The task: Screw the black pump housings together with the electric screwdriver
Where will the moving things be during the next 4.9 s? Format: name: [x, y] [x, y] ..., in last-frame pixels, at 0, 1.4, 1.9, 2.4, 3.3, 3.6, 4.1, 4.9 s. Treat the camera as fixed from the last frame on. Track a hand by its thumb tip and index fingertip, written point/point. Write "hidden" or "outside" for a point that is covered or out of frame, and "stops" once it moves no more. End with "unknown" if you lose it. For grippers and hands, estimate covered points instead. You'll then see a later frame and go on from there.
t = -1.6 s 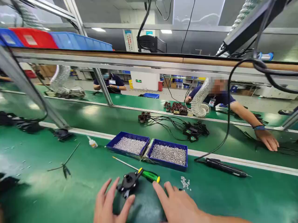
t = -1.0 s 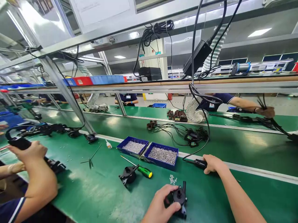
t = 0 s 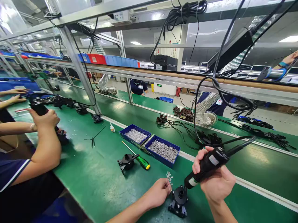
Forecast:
black pump housing: [179, 201] [185, 198] [183, 199] [187, 195] [187, 195] [187, 195] [189, 195] [187, 198]
black electric screwdriver: [206, 167] [193, 171] [191, 170] [194, 169] [203, 171] [201, 172] [199, 173] [192, 175]
left hand: [169, 189]/[169, 192] [184, 203]/[177, 191] [185, 202]/[178, 193] [176, 179]/[178, 177] [172, 179]/[174, 184] [177, 192]/[180, 194] [188, 199]/[180, 190] [192, 201]/[183, 192]
right hand: [221, 160]/[208, 150] [186, 170]/[186, 164] [183, 163]/[186, 161] [184, 163]/[187, 159] [194, 162]/[196, 160] [191, 165]/[194, 163] [190, 166]/[193, 163] [188, 173]/[185, 163]

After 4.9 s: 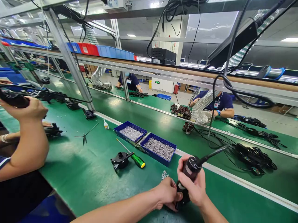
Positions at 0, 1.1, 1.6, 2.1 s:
black electric screwdriver: [188, 175] [191, 174] [191, 174] [204, 166]
right hand: [183, 173]/[181, 162] [203, 169]/[186, 159] [181, 165]/[183, 162] [192, 158]/[194, 156]

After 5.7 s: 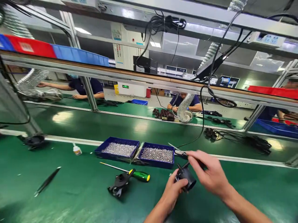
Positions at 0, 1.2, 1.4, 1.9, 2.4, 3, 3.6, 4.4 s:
black pump housing: [186, 178] [191, 191] [188, 187] [184, 179] [187, 185] [196, 195] [195, 196] [193, 198]
black electric screwdriver: [189, 156] [189, 156] [189, 156] [189, 156] [189, 156] [217, 156] [255, 178] [226, 166]
thin bent metal rod: [178, 149] [199, 181] [203, 179] [197, 180] [213, 209] stops
left hand: [190, 181]/[188, 172] [192, 192]/[192, 187] [189, 187]/[189, 184] [190, 183]/[185, 174] [192, 192]/[189, 176] [199, 207]/[198, 181] [200, 207]/[202, 186] [198, 208]/[198, 186]
right hand: [190, 160]/[184, 155] [204, 189]/[201, 193] [207, 190]/[202, 190] [201, 197]/[195, 193] [198, 170]/[195, 168] [220, 145]/[214, 143] [246, 172]/[245, 164] [218, 155]/[218, 151]

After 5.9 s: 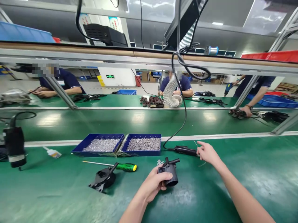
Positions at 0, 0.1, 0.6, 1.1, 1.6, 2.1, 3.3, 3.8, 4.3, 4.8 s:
black pump housing: [169, 173] [169, 171] [169, 171] [166, 168] [124, 182] outside [173, 175] [177, 171] stops
black electric screwdriver: [188, 151] [188, 151] [188, 151] [188, 151] [188, 151] [188, 151] [189, 150] [202, 135] [216, 133] [212, 130]
thin bent metal rod: [199, 151] [199, 149] [177, 177] [175, 178] [151, 178] [146, 160] stops
left hand: [172, 175]/[170, 167] [171, 173]/[170, 166] [172, 177]/[171, 166] [171, 175]/[168, 162] [130, 184]/[122, 173] outside/[135, 199] [167, 181]/[173, 163] [146, 143]/[144, 142] [147, 144]/[143, 143] [157, 154]/[156, 147]
right hand: [198, 148]/[196, 141] [198, 149]/[195, 145] [182, 185]/[175, 179] [179, 189]/[175, 183] [154, 191]/[150, 185] [132, 215]/[123, 217] [182, 154]/[182, 148] [202, 122]/[196, 121] [220, 120]/[212, 116] [210, 118]/[211, 122]

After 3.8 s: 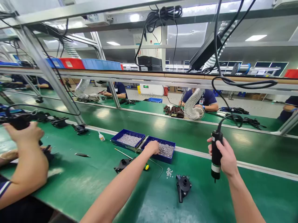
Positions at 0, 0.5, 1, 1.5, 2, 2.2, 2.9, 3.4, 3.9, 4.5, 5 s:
black electric screwdriver: [217, 155] [237, 157] [236, 153] [249, 149] [228, 156] [215, 165] [215, 165] [207, 162] [202, 160] [202, 163] [215, 164]
left hand: [161, 149]/[158, 147] [161, 149]/[158, 147] [167, 161]/[168, 154] [178, 180]/[176, 172] [175, 187]/[183, 185] [174, 186]/[182, 184] [181, 186]/[189, 175] [180, 186]/[188, 176] [180, 185]/[189, 176] [181, 185]/[189, 176] [180, 187]/[186, 170]
right hand: [217, 140]/[212, 138] [239, 143]/[230, 136] [231, 139]/[232, 143] [248, 138]/[247, 141] [234, 143]/[222, 140] [220, 154]/[206, 144] [224, 160]/[211, 149] [202, 154]/[203, 152] [193, 154]/[197, 152] [192, 155]/[197, 152] [205, 153]/[210, 152]

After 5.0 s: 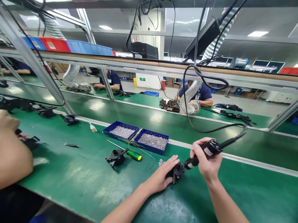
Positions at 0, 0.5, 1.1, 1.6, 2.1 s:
black electric screwdriver: [203, 154] [197, 155] [197, 154] [185, 150] [184, 152]
left hand: [171, 177]/[178, 161] [164, 162]/[164, 168] [167, 168]/[167, 172] [172, 169]/[169, 173] [178, 171]/[169, 172]
right hand: [195, 145]/[200, 144] [192, 148]/[197, 146] [187, 146]/[193, 145] [177, 144]/[181, 143] [176, 145]/[180, 143]

